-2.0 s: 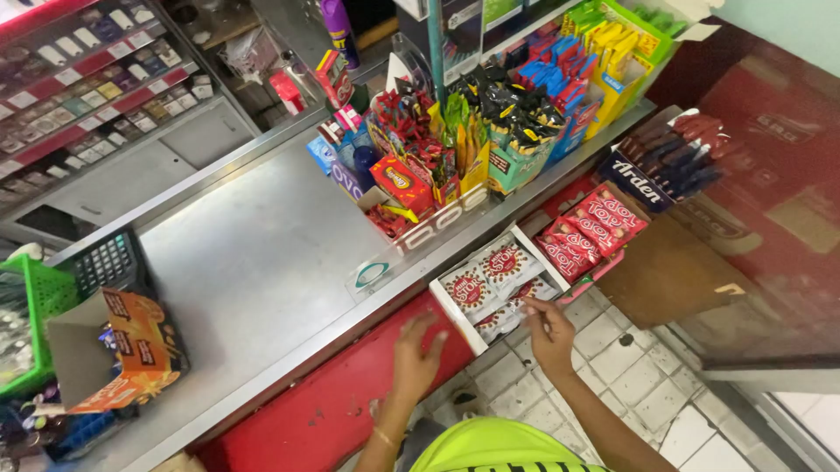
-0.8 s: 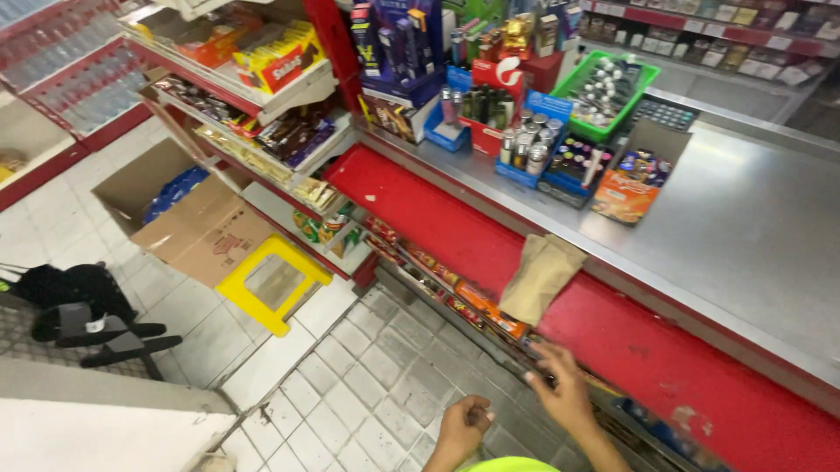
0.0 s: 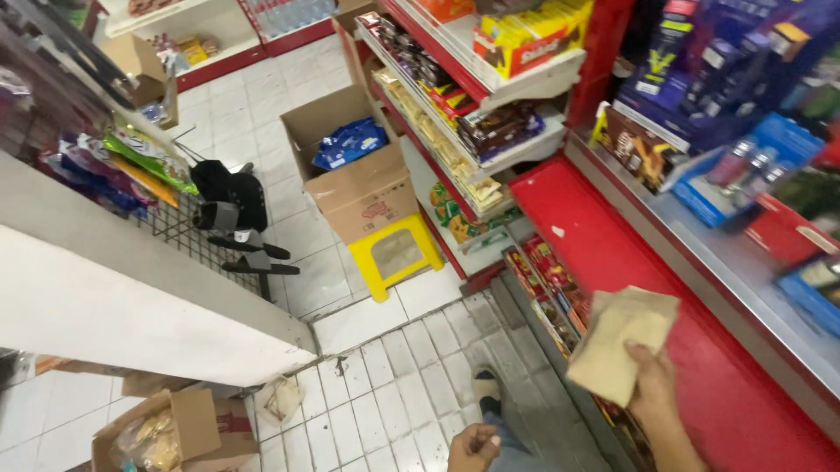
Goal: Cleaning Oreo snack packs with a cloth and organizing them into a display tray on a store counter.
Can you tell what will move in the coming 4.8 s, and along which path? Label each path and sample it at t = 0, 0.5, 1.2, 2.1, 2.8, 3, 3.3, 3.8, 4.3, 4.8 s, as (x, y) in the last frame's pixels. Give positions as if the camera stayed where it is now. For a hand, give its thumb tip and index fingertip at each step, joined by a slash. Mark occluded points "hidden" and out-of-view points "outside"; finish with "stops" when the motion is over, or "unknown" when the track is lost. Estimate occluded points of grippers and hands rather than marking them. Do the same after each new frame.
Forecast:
tan cloth: (622, 344) (446, 264) (462, 202) (474, 210) (470, 235) (473, 236) (468, 219) (448, 183) (496, 248) outside
Oreo cardboard display tray: (349, 146) (349, 146) (349, 146) (347, 139) (348, 139) (342, 124) (332, 114) (336, 131) (450, 203) (577, 359)
left hand: (495, 440)/(494, 434) (417, 254)/(432, 244) (330, 151)/(324, 153) (318, 133)/(328, 148) (324, 153)/(325, 151) (315, 141)/(307, 132) (305, 135)/(298, 125) (287, 160)/(299, 153) (395, 209)/(394, 210) (527, 315)/(578, 301)
right hand: (628, 349)/(638, 334) (432, 266)/(423, 226) (450, 182)/(465, 167) (467, 194)/(488, 186) (467, 220)/(486, 216) (473, 221)/(492, 219) (464, 204)/(488, 196) (445, 165)/(438, 167) (496, 239)/(487, 235) outside

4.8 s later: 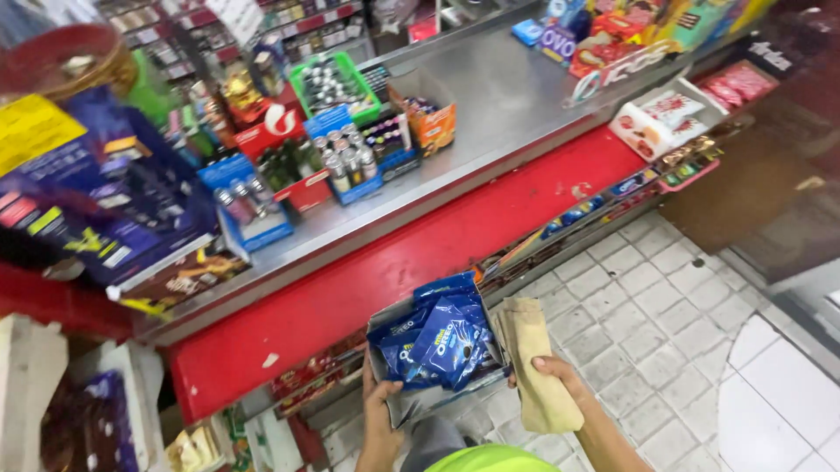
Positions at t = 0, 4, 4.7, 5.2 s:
tan cloth: (538, 367) (579, 47) (579, 47) (530, 155)
Oreo cardboard display tray: (436, 345) (508, 191) stops

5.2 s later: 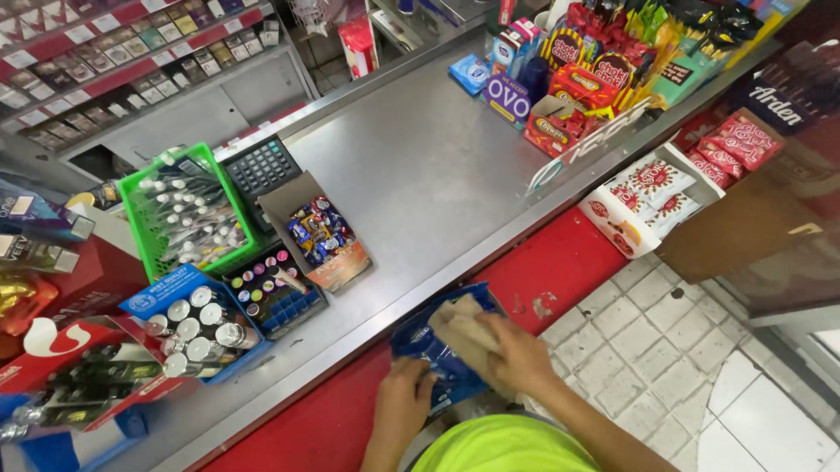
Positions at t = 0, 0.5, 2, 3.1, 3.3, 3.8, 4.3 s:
tan cloth: (470, 338) (560, 375) (665, 250) (537, 307) (510, 326) (509, 318) (543, 337)
Oreo cardboard display tray: (449, 354) (449, 354) (449, 354) (457, 347) (440, 349) (429, 356) (429, 356)
blue mini Oreo pack: hidden hidden (602, 267) (582, 260) stops
left hand: (428, 374)/(428, 362) (456, 350)/(441, 327) (582, 241)/(585, 248) (410, 396)/(397, 386) (400, 422)/(394, 402) (408, 379)/(389, 376) (448, 366)/(429, 353)
right hand: (497, 354)/(483, 311) (571, 393)/(566, 356) (654, 267)/(633, 235) (537, 307)/(525, 307) (509, 324)/(497, 321) (513, 319)/(501, 303) (543, 342)/(536, 318)

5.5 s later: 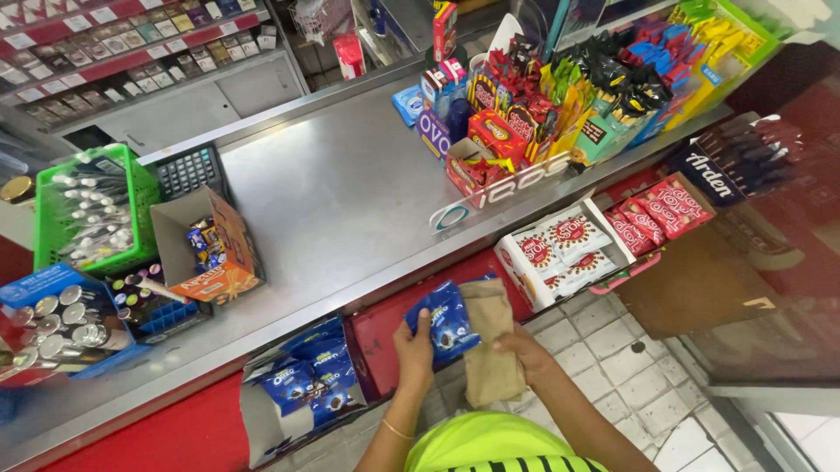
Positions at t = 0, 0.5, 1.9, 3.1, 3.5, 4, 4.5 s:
tan cloth: (491, 341) (570, 329) (441, 356) (426, 369) (472, 373) (531, 342) (495, 331)
blue mini Oreo pack: (444, 323) (482, 284) stops
blue mini Oreo pack: hidden hidden (298, 372) (380, 359) (440, 329) (448, 326) (423, 342)
left hand: (422, 314)/(431, 321) (470, 316)/(454, 296) (273, 381)/(301, 385) (354, 328)/(374, 338) (408, 306)/(420, 313) (445, 317)/(414, 303) (275, 396)/(251, 379)
right hand: (500, 345)/(483, 330) (590, 340)/(558, 302) (436, 356)/(441, 335) (418, 384)/(411, 349) (456, 368)/(460, 333) (538, 345)/(534, 325) (504, 326)/(496, 315)

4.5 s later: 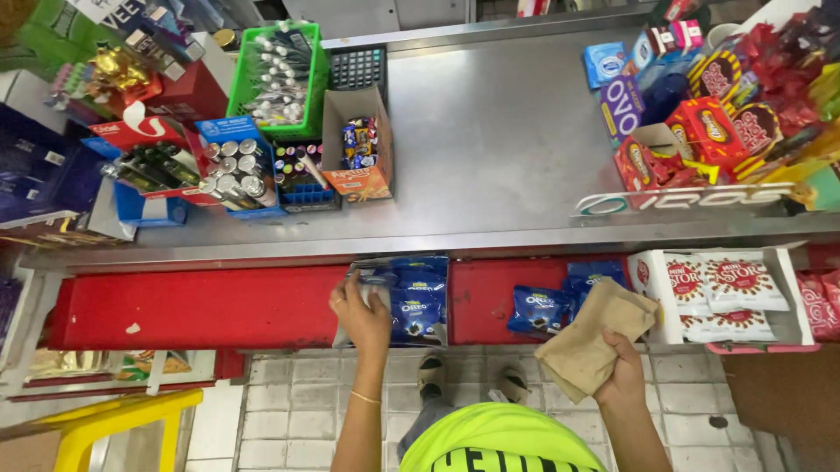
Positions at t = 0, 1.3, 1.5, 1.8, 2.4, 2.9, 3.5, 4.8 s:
tan cloth: (595, 338) (489, 319) (527, 294) (543, 320) (552, 317) (619, 359) (577, 348) (513, 295)
blue mini Oreo pack: hidden (461, 286) (473, 296) (501, 315) (523, 305) (548, 286) (535, 284) (535, 284)
blue mini Oreo pack: hidden (415, 312) (415, 312) (415, 312) (415, 312) (415, 312) (415, 312) (434, 306)
left hand: (374, 294)/(362, 270) (449, 288)/(457, 307) (450, 289)/(459, 298) (498, 300)/(489, 297) (529, 313)/(528, 300) (581, 325)/(543, 284) (413, 295)/(409, 285) (412, 291)/(419, 291)
right hand: (609, 338)/(602, 323) (486, 338)/(502, 308) (519, 323)/(541, 290) (538, 324)/(544, 309) (534, 332)/(567, 301) (604, 356)/(628, 340) (570, 346)/(581, 332) (499, 320)/(526, 292)

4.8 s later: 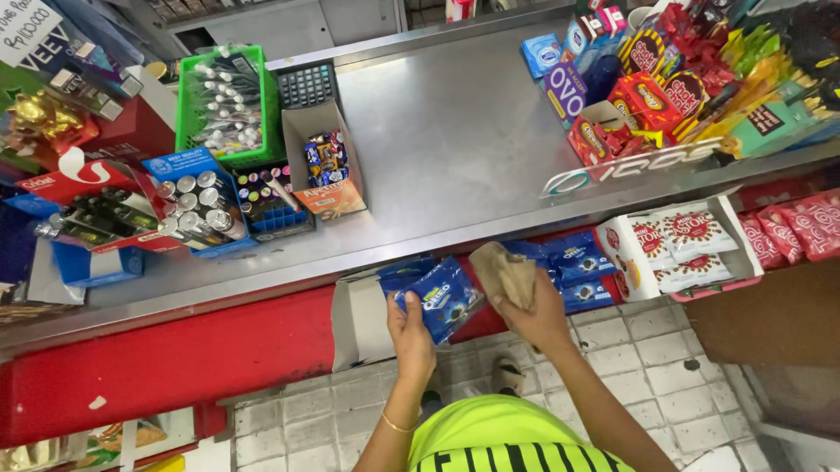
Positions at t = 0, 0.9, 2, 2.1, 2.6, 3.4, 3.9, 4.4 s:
tan cloth: (504, 277) (598, 337) (533, 311) (532, 311) (442, 304) (487, 301) (630, 318) (627, 320)
blue mini Oreo pack: (442, 299) (528, 270) stops
blue mini Oreo pack: (403, 279) (403, 279) (408, 304) (410, 300) (402, 298) (455, 296) (546, 262) (579, 262)
left hand: (409, 292)/(416, 292) (500, 249)/(489, 249) (400, 298)/(392, 297) (403, 297)/(401, 302) (397, 286)/(416, 295) (425, 272)/(437, 282) (514, 246)/(516, 260) (534, 279)/(536, 274)
right hand: (497, 303)/(516, 271) (592, 334)/(602, 318) (526, 309)/(540, 293) (525, 309)/(538, 295) (441, 319)/(450, 278) (494, 325)/(482, 295) (631, 330)/(633, 308) (633, 324)/(630, 307)

